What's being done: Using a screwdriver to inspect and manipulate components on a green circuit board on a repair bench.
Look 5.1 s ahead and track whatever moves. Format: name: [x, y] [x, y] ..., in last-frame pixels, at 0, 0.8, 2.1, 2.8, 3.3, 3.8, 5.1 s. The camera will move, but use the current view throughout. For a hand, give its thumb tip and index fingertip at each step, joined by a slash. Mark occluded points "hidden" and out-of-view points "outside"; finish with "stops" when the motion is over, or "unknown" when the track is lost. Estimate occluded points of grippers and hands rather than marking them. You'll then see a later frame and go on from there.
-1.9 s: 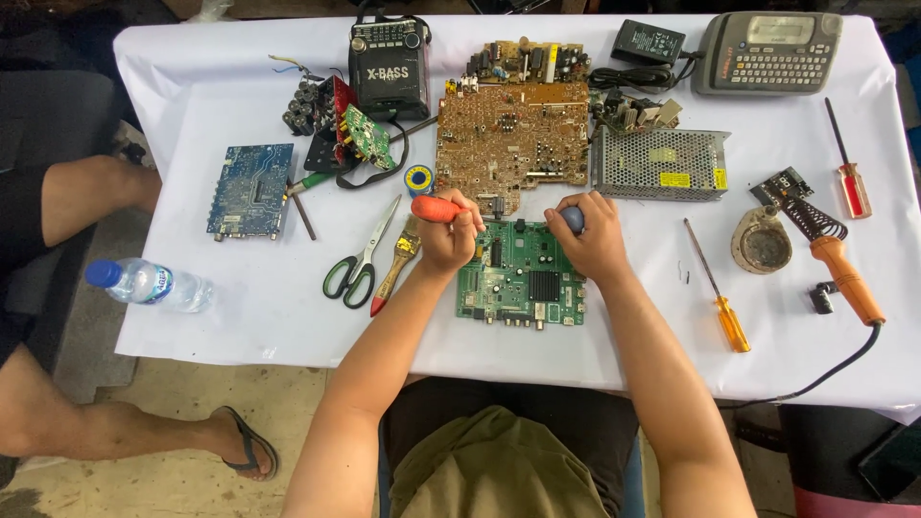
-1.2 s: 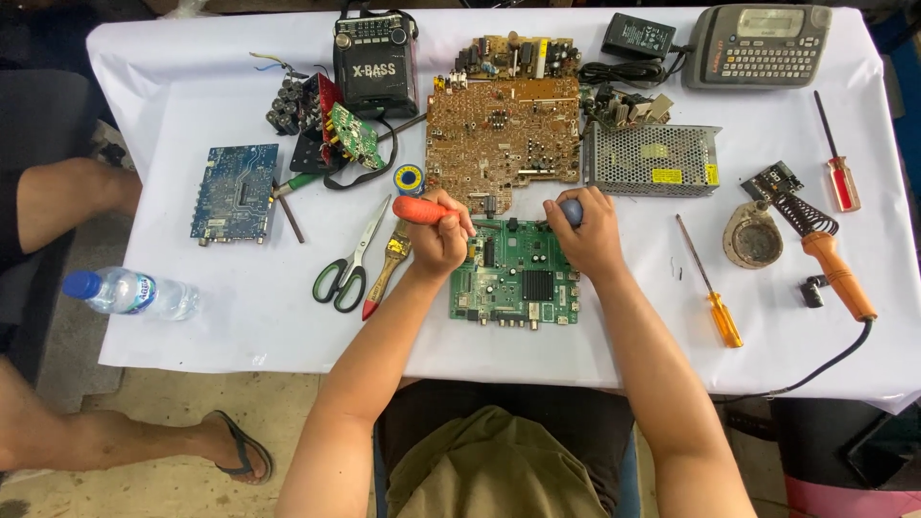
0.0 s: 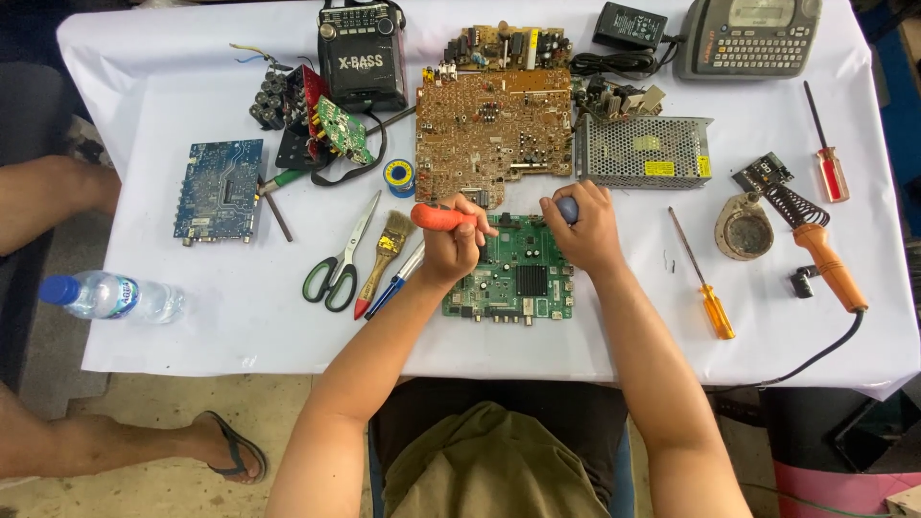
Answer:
red-orange handled screwdriver: [442, 219] [444, 217] [388, 189] [405, 186] [412, 174] [424, 160] [428, 172]
blue-handled screwdriver: [567, 210] [600, 200] [575, 199] [569, 195] [563, 198] [580, 198] [576, 202]
left hand: [475, 227]/[476, 215] [475, 220]/[478, 216] [417, 199]/[419, 181] [429, 191]/[429, 182] [432, 186]/[431, 167] [421, 182]/[430, 163] [443, 187]/[441, 172]
right hand: [542, 199]/[555, 208] [583, 183]/[588, 197] [559, 192]/[556, 192] [572, 192]/[553, 179] [572, 193]/[547, 182] [567, 190]/[567, 188] [558, 195]/[554, 194]

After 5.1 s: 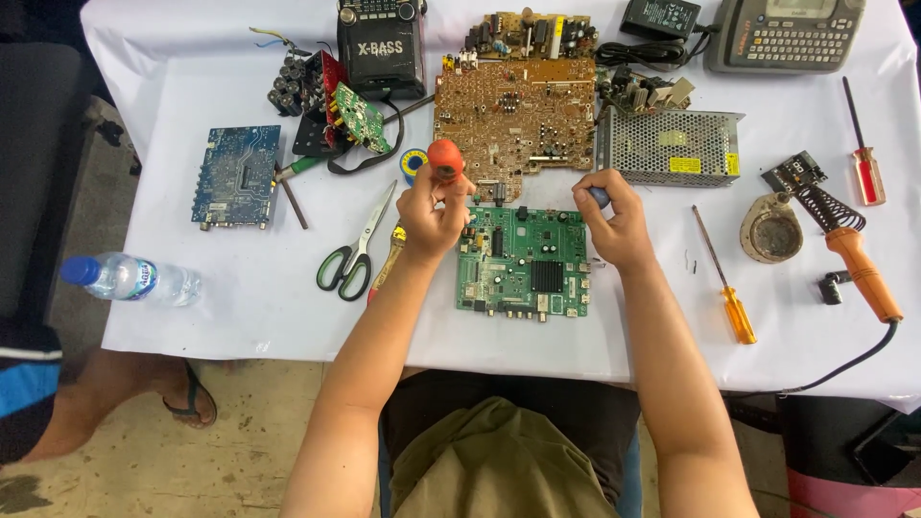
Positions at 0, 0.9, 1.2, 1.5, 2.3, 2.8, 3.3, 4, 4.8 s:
red-orange handled screwdriver: [446, 163] [444, 169] [445, 167] [449, 163] [432, 177] [429, 169] [436, 159] [438, 172] [443, 176]
left hand: [461, 179]/[460, 163] [474, 183]/[455, 166] [469, 182]/[457, 170] [468, 182]/[454, 166] [449, 187]/[452, 174] [444, 187]/[453, 175] [444, 178]/[446, 169] [449, 190]/[458, 176] [460, 187]/[451, 175]
right hand: [579, 190]/[574, 188] [585, 187]/[579, 182] [574, 191]/[578, 186] [590, 186]/[578, 178] [581, 185]/[580, 175] [601, 179]/[591, 172] [604, 179]/[593, 173] [607, 178]/[596, 169] [609, 181]/[592, 180]

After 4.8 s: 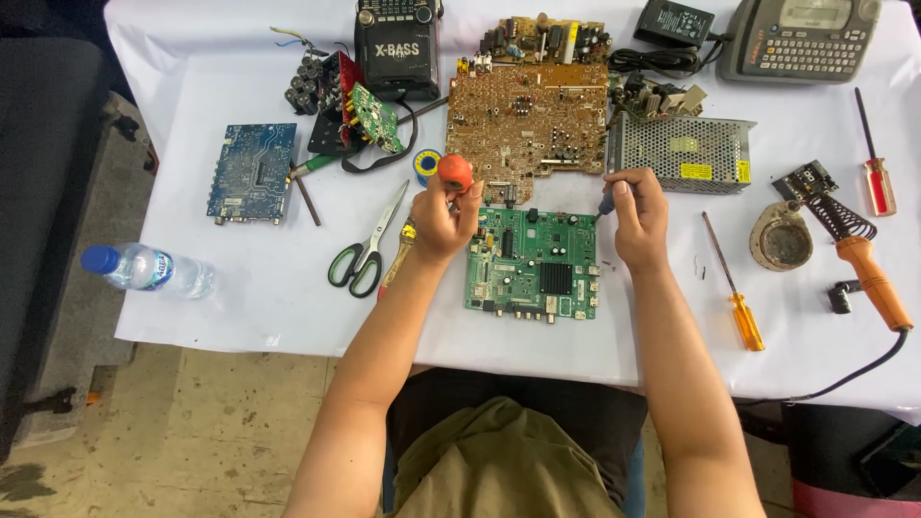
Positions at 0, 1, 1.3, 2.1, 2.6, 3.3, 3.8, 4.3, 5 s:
red-orange handled screwdriver: [456, 176] [462, 155] [453, 153] [463, 160] [454, 159] [448, 160] [460, 163] [450, 168] [451, 165]
left hand: [473, 186]/[464, 174] [476, 179]/[455, 153] [469, 177]/[457, 153] [473, 181]/[470, 167] [474, 177]/[475, 159] [470, 183]/[462, 159] stops
right hand: [621, 184]/[604, 183] [599, 189]/[593, 180] [624, 187]/[595, 182] [593, 193]/[599, 188] [600, 188]/[596, 202] [606, 184]/[600, 186] [588, 188]/[603, 194] [598, 184]/[599, 186] [595, 183]/[601, 187]

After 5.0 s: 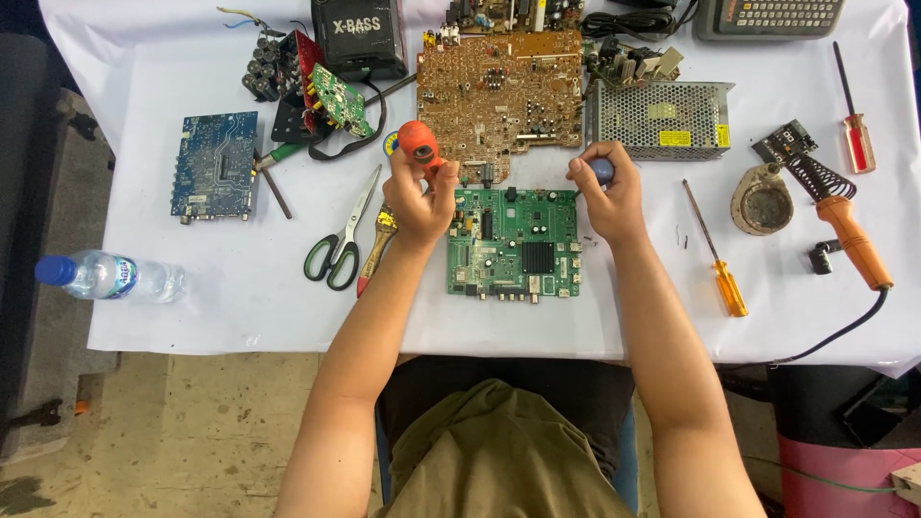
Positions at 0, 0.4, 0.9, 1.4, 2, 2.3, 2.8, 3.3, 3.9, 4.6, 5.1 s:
red-orange handled screwdriver: [422, 148] [399, 171] [419, 155] [424, 150] [429, 138] [429, 138] [419, 143] [401, 146] [428, 108] [386, 117] [405, 131]
left hand: [453, 163]/[433, 148] [423, 180]/[436, 164] [446, 171]/[445, 158] [441, 170]/[446, 147] [434, 161]/[446, 140] [461, 156]/[425, 140] [447, 154]/[417, 127] [410, 167]/[384, 121] [448, 114]/[436, 76] [411, 117]/[370, 84] [430, 132]/[387, 121]
right hand: [573, 158]/[580, 162] [603, 156]/[595, 152] [580, 167]/[570, 167] [577, 163]/[569, 153] [585, 165]/[574, 154] [581, 164]/[584, 158] [584, 162]/[579, 159] [591, 166]/[573, 148] [599, 167]/[576, 154] [575, 168]/[598, 156] [578, 165]/[577, 160]

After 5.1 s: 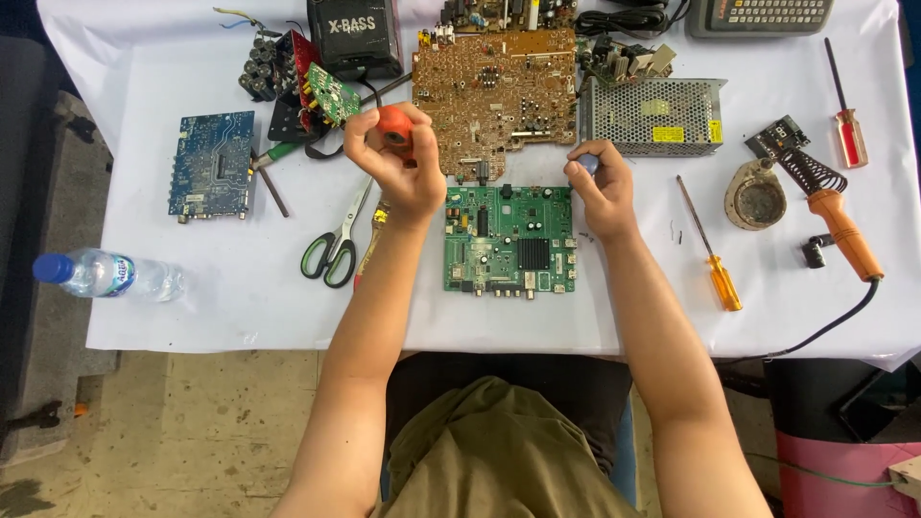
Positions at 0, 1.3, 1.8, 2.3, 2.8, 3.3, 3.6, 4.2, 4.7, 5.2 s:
red-orange handled screwdriver: [397, 128] [437, 150] [418, 141] [421, 143] [422, 151] [422, 147] [417, 142] [409, 157] [423, 147] [410, 150]
left hand: [422, 128]/[380, 118] [463, 146]/[428, 128] [441, 139]/[411, 120] [447, 140]/[408, 126] [445, 143]/[414, 130] [442, 146]/[405, 132] [430, 155]/[408, 132] [430, 137]/[388, 126] [439, 154]/[399, 126] [435, 154]/[407, 123]
right hand: [571, 161]/[570, 157] [593, 159]/[580, 153] [589, 163]/[576, 155] [573, 168]/[575, 159] [581, 161]/[561, 156] [582, 157]/[572, 154] [565, 163]/[575, 164] [566, 162]/[578, 160] [575, 153]/[569, 151] [559, 167]/[564, 161]

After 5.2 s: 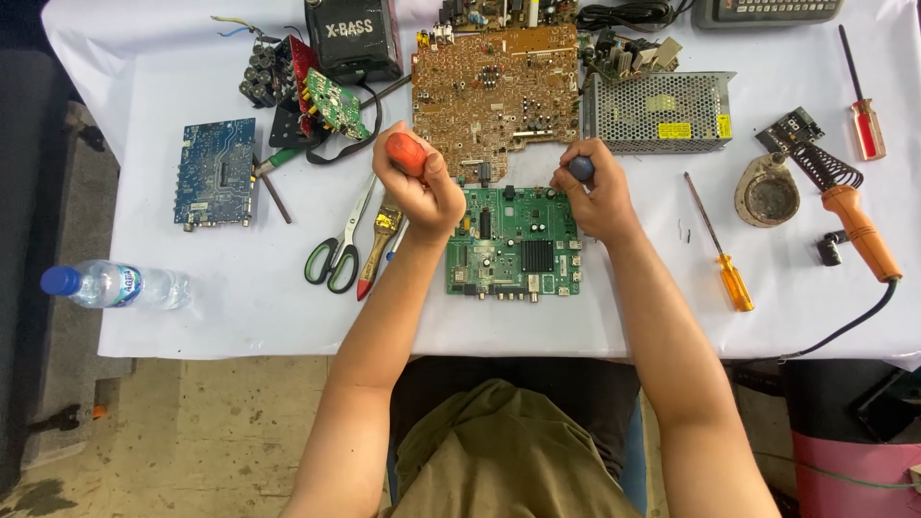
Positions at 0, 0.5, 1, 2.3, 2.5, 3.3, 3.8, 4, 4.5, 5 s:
red-orange handled screwdriver: [407, 155] [399, 153] [401, 154] [427, 176] [426, 176] [442, 158] [460, 154] [464, 155] [463, 151] [469, 148]
left hand: [433, 159]/[404, 128] [427, 156]/[391, 126] [430, 161]/[395, 128] [440, 190]/[413, 144] [441, 189]/[411, 143] [462, 172]/[424, 131] [460, 179]/[440, 140] [484, 171]/[446, 141] [478, 167]/[446, 141] [493, 160]/[446, 128]
right hand: [561, 168]/[566, 161] [562, 163]/[570, 161] [570, 163]/[579, 156] [578, 153]/[581, 149] [581, 151]/[582, 147] [574, 165]/[582, 160] [595, 158]/[573, 145] [574, 160]/[572, 152] [582, 161]/[572, 149] [571, 162]/[589, 155]

